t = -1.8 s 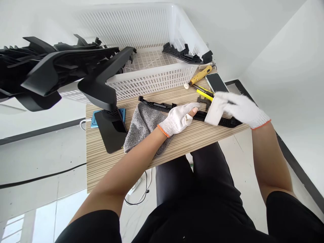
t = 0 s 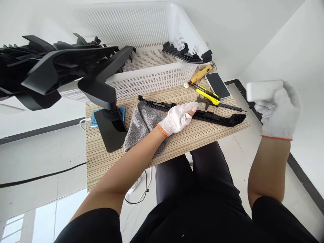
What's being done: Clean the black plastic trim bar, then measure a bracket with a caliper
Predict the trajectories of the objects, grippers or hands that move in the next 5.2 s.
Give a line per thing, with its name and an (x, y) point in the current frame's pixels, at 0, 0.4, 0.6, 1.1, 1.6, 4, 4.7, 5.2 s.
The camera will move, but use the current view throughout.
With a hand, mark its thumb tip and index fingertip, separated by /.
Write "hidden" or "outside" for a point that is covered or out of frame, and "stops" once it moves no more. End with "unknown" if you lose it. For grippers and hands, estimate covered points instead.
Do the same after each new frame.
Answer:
white and gray-green sanding block: (264, 90) (247, 116) (252, 112) (239, 119) (234, 121) (259, 110) (254, 111) (233, 90)
right hand: (274, 94)/(277, 82) (260, 113)/(262, 103) (258, 112)/(260, 104) (250, 116)/(251, 108) (245, 118)/(245, 110) (259, 114)/(276, 99) (252, 113)/(257, 101) (228, 97)/(231, 83)

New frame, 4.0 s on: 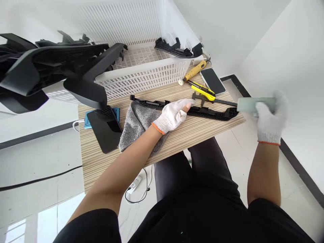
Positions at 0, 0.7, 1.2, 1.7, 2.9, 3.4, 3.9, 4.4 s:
white and gray-green sanding block: (256, 105) (250, 105) (229, 85) hidden (221, 96) (216, 104) (214, 103) (212, 106)
right hand: (256, 108)/(271, 92) (248, 108)/(253, 96) (224, 92)/(226, 78) unknown

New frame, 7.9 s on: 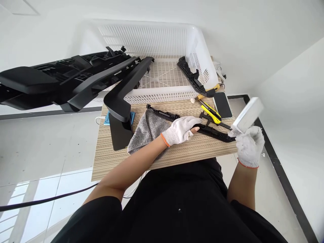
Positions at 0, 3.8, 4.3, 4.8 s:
long black plastic trim bar: (195, 126) (260, 110) (235, 103) (235, 101)
white and gray-green sanding block: (248, 115) (204, 108) stops
yellow rotary polishing tool: (207, 94) (237, 92) (262, 129) (263, 120)
left hand: (198, 128)/(201, 122) (226, 135)/(220, 113) (230, 103)/(221, 104) (227, 101)/(222, 103)
right hand: (237, 132)/(245, 135) (238, 100)/(240, 89) (264, 130)/(253, 129) (253, 133)/(267, 118)

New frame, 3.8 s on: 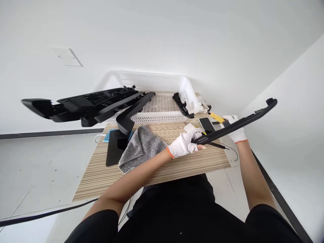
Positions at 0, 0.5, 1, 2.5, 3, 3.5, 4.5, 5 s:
long black plastic trim bar: (229, 129) (216, 126) (216, 125) (251, 135) (241, 138) (235, 141) (222, 134) (223, 134)
yellow rotary polishing tool: (217, 118) (241, 147) (236, 137) (285, 138) (268, 143) (263, 148) (232, 152) (230, 150)
left hand: (208, 149)/(204, 133) (212, 126)/(206, 127) (209, 124)/(207, 126) (216, 122)/(217, 121) unknown
right hand: (220, 124)/(220, 116) (242, 147)/(236, 149) (232, 150)/(241, 137) (276, 134)/(271, 142) (263, 136)/(257, 144) (257, 138)/(251, 147) (226, 157)/(229, 158) (224, 155)/(227, 159)

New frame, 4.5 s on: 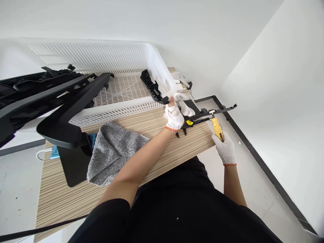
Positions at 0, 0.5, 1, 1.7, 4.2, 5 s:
long black plastic trim bar: (207, 114) (207, 114) (214, 108) (220, 102) (224, 103) (223, 101)
yellow rotary polishing tool: (218, 129) (216, 128) (225, 122) (229, 119) (245, 107) (246, 109)
left hand: (162, 92)/(184, 101) (163, 91)/(184, 101) (179, 85)/(197, 94) (205, 86)/(214, 96) (194, 87)/(203, 94) (189, 86)/(199, 92)
right hand: (213, 135)/(216, 134) (211, 133)/(214, 135) (219, 127)/(220, 130) (223, 125)/(225, 127) (241, 110)/(241, 113) (239, 113)/(241, 115)

